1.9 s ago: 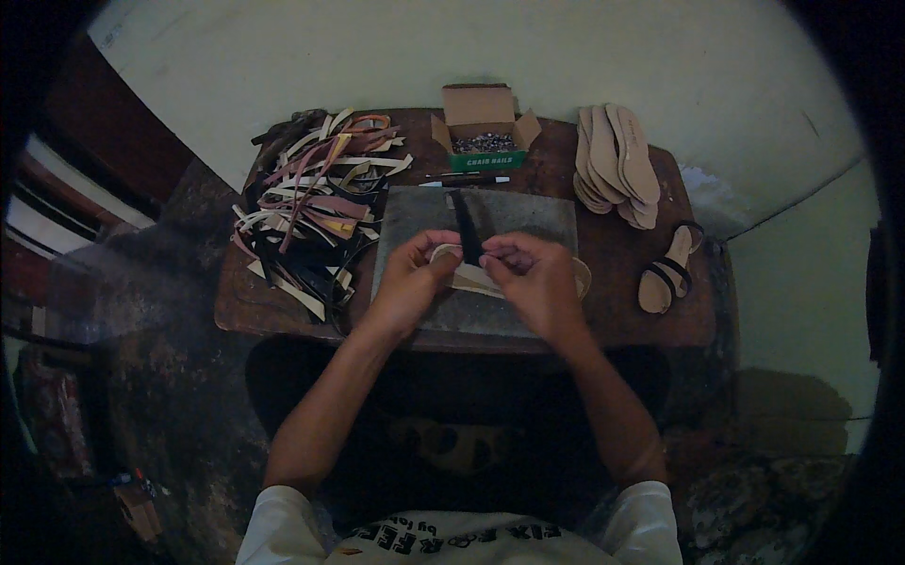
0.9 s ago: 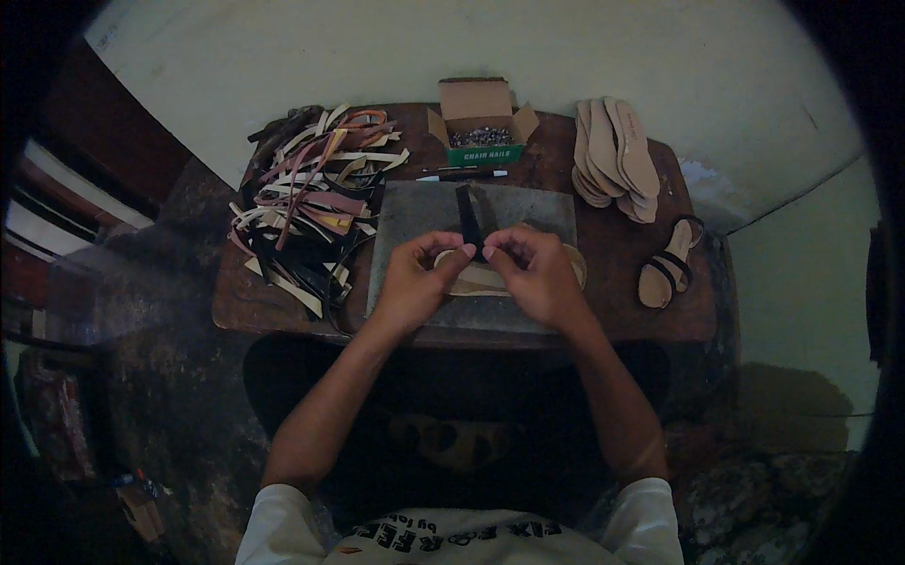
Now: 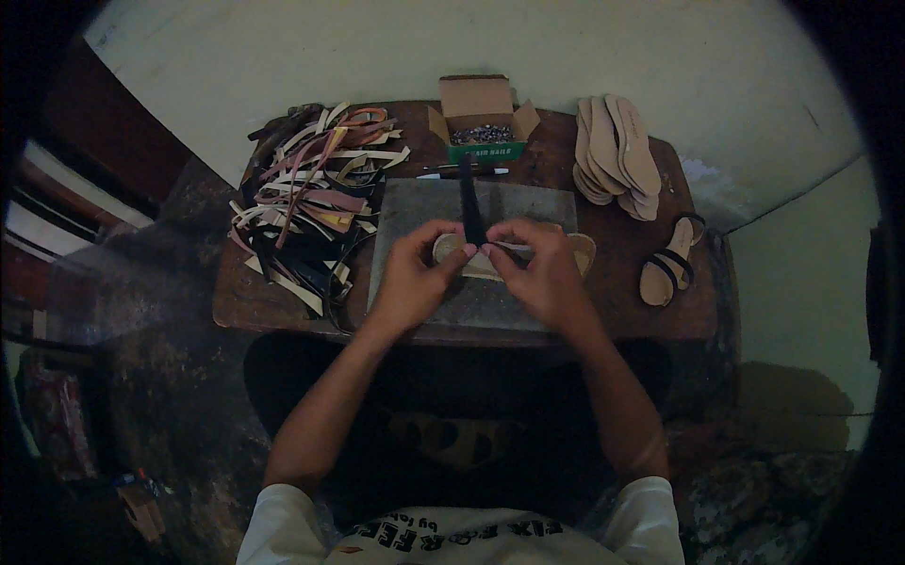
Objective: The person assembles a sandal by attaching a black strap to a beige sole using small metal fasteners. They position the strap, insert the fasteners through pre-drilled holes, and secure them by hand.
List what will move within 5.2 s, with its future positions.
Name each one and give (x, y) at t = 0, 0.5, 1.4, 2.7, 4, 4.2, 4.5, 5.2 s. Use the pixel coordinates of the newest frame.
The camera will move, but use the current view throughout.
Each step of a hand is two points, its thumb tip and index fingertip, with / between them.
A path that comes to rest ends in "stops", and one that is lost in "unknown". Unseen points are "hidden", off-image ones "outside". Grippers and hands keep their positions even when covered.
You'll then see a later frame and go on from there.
beige sandal sole: (512, 257) (526, 246) (519, 244) (520, 256) (527, 257) (527, 257) (526, 252) (519, 249)
black strap: (470, 205) (436, 179) (402, 239) (405, 258) (409, 211) (407, 210) (435, 201) (452, 211)
left hand: (473, 247)/(468, 236) (475, 248)/(474, 230) (461, 255)/(471, 246) (460, 262)/(463, 250) (463, 261)/(462, 243) (463, 258)/(461, 240) (462, 256)/(458, 242) (470, 253)/(462, 242)

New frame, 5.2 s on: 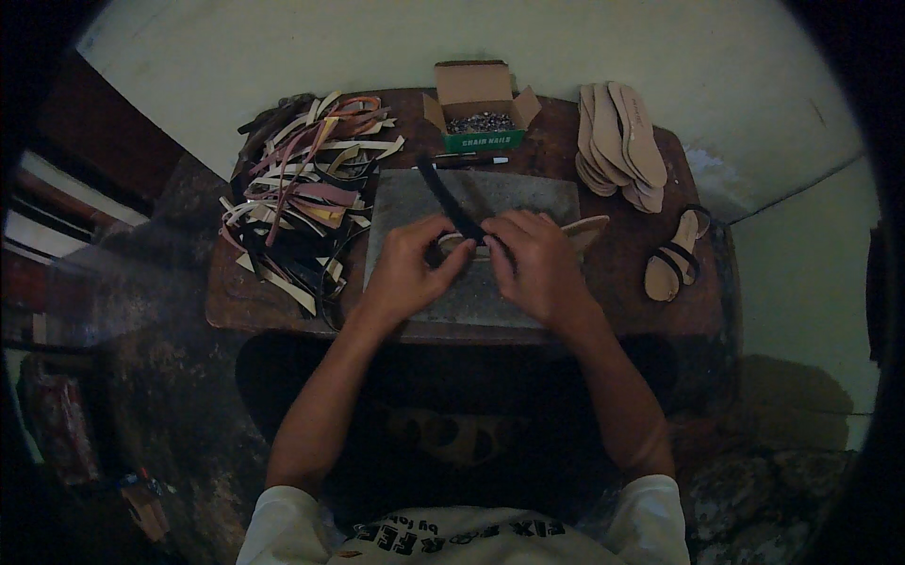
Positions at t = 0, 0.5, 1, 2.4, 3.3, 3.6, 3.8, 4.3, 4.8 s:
beige sandal sole: (520, 243) (522, 238) (525, 246) (514, 257) (508, 255) (511, 255) (513, 253) (512, 260) (514, 237)
black strap: (448, 203) (443, 202) (448, 195) (464, 203) (456, 210) (464, 217) (466, 217) (460, 225) (456, 198)
small metal fastener: hidden hidden (481, 245) (464, 265) hidden hidden hidden hidden hidden
left hand: (468, 247)/(460, 235) (472, 250)/(472, 231) (467, 257)/(474, 239) (470, 237)/(456, 235) (468, 232)/(458, 234) (464, 257)/(458, 247) (466, 251)/(456, 241) (467, 247)/(456, 237) (464, 231)/(451, 184)
right hand: (493, 247)/(488, 227) (499, 247)/(491, 230) (500, 255)/(491, 237) (484, 259)/(478, 227) (463, 281)/(474, 264) (467, 275)/(478, 263) (480, 269)/(477, 246) (486, 268)/(477, 231) (486, 247)/(477, 220)

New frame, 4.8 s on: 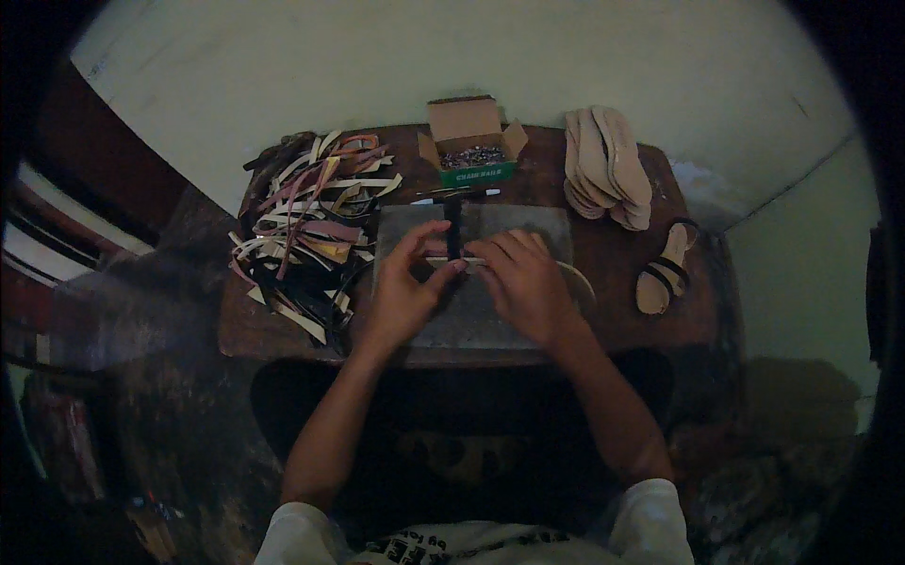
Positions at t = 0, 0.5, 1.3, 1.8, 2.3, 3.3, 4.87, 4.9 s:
beige sandal sole: (509, 266) (488, 225) (493, 246) (490, 247) (497, 249) (515, 276) stops
black strap: (454, 232) (436, 203) (443, 228) (446, 232) (452, 230) (450, 242) (460, 244) (462, 245)
small metal fastener: hidden hidden hidden hidden (495, 157) (482, 274) stops
left hand: (463, 263)/(450, 219) (449, 233)/(427, 202) (457, 233)/(438, 210) (459, 236)/(443, 216) (466, 243)/(450, 222) (464, 278)/(434, 231) (473, 295)/(463, 263) (473, 295)/(464, 264)
right hand: (484, 276)/(474, 251) (494, 209)/(494, 201) (482, 161)/(478, 160) (485, 161)/(483, 161) (492, 161)/(500, 156) (489, 289)/(486, 276) stops

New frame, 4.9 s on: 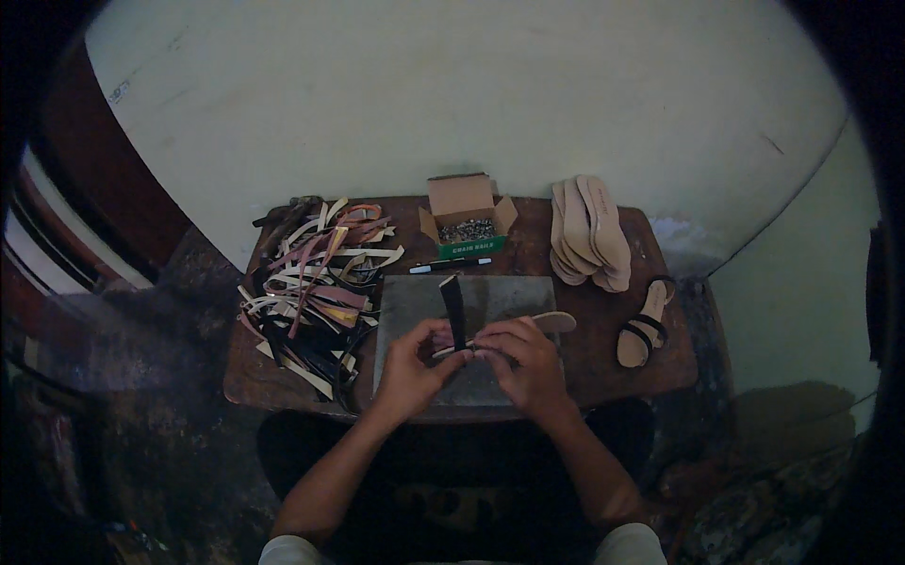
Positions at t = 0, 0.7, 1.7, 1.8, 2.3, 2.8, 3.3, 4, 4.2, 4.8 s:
beige sandal sole: (502, 336) (508, 338) (508, 353) (508, 354) (512, 354) (512, 356) stops
black strap: (457, 312) (460, 311) (455, 338) (456, 345) (451, 355) (446, 352) (443, 353) (441, 354) (442, 356) (450, 368)
small metal fastener: (472, 343) (477, 342) (468, 354) (467, 356) (470, 354) (475, 354) (475, 353) (478, 352) (477, 353) (466, 361)
left hand: (467, 357)/(459, 330) (471, 355)/(461, 341) (439, 350)/(456, 323) (436, 351)/(451, 328) (441, 344)/(448, 326) (445, 339)/(447, 327) (446, 340)/(453, 332) (445, 338)/(456, 337) (446, 340)/(456, 336) (444, 363)/(454, 353)
right hand: (484, 355)/(481, 342) (485, 354)/(488, 336) (484, 365)/(474, 352) (485, 369)/(474, 355) (489, 367)/(477, 354) (489, 366)/(483, 359) stops

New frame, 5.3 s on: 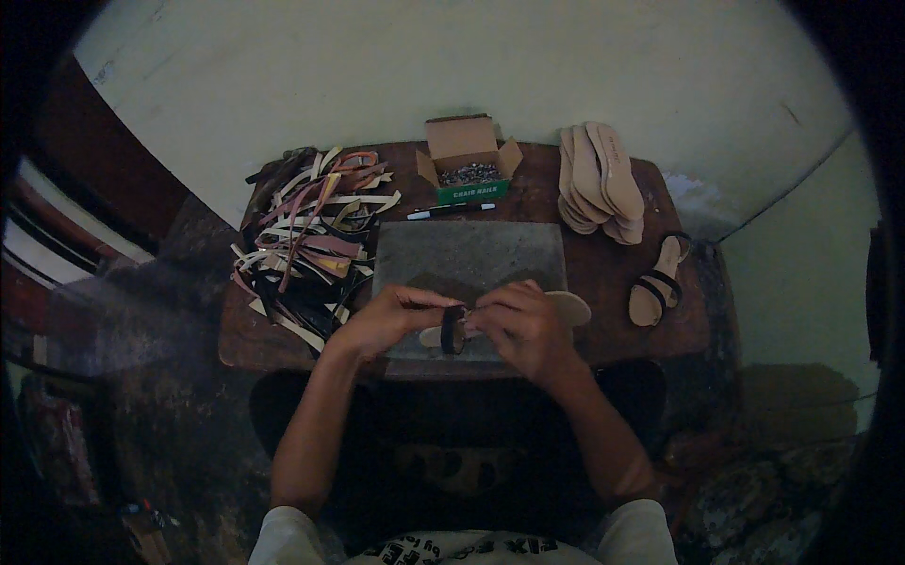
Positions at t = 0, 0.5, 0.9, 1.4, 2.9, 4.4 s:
beige sandal sole: (506, 319) (506, 318) (505, 319) (507, 314) (499, 305) (489, 342)
black strap: (448, 329) (448, 325) (452, 327) (462, 331) (468, 316) (480, 256)
left hand: (447, 318)/(458, 307) (446, 311)/(455, 302) (448, 318)/(457, 308) (453, 322)/(460, 308) (447, 310)/(462, 296) (450, 288)/(452, 269)
right hand: (484, 326)/(476, 323) (485, 324)/(477, 321) (481, 323)/(477, 312) (479, 325)/(478, 304) (490, 318)/(487, 298) (491, 283)/(503, 266)

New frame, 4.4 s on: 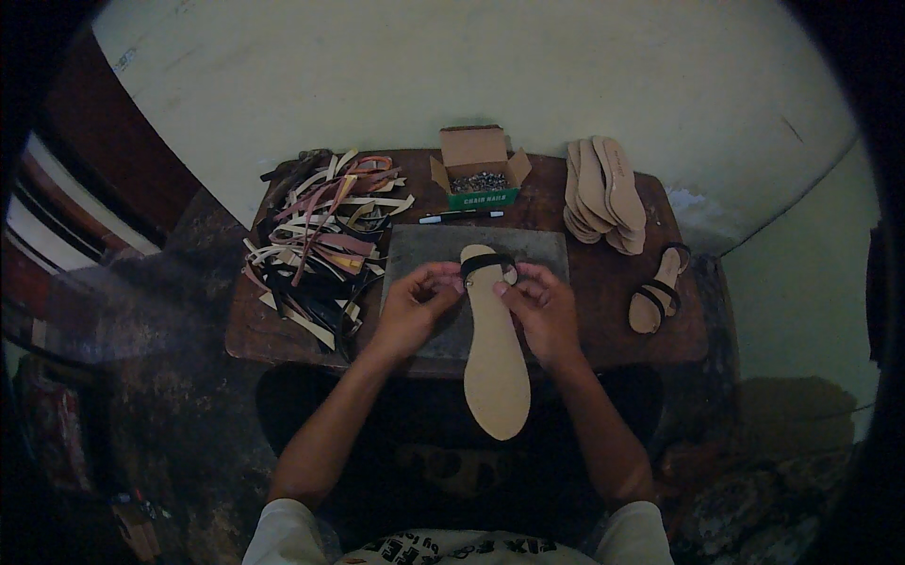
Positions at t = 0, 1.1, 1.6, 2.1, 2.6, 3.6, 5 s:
beige sandal sole: (493, 343) (498, 345) (497, 346) (486, 342) (481, 342) (465, 346) (482, 330)
left hand: (459, 290)/(460, 272) (461, 287)/(461, 279) (455, 287)/(443, 282) (450, 280)/(452, 268) (450, 283)/(460, 264) (456, 279)/(446, 267) (443, 281)/(440, 270)
right hand: (498, 286)/(510, 270) (505, 281)/(500, 284) (498, 282)/(495, 282) (508, 277)/(495, 281) (510, 275)/(495, 282) (505, 289)/(492, 283) (494, 288)/(489, 273)

